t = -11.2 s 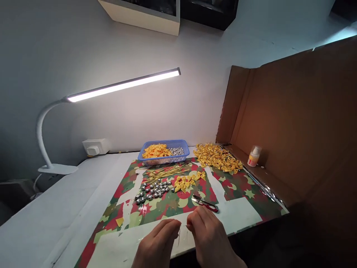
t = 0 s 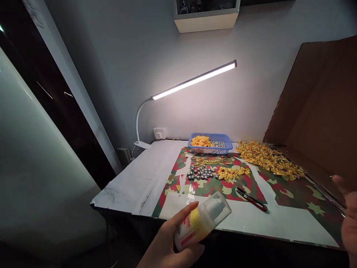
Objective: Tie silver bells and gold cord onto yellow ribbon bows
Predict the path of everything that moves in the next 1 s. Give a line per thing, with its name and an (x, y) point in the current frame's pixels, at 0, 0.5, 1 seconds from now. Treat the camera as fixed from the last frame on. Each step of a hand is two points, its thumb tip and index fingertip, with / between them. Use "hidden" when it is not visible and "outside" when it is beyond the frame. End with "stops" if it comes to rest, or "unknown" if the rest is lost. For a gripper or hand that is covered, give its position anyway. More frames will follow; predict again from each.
yellow and white pump bottle: (201, 221) (194, 214) (190, 198)
left hand: (203, 246)/(201, 206) (194, 234)/(197, 204) (183, 202)/(194, 205)

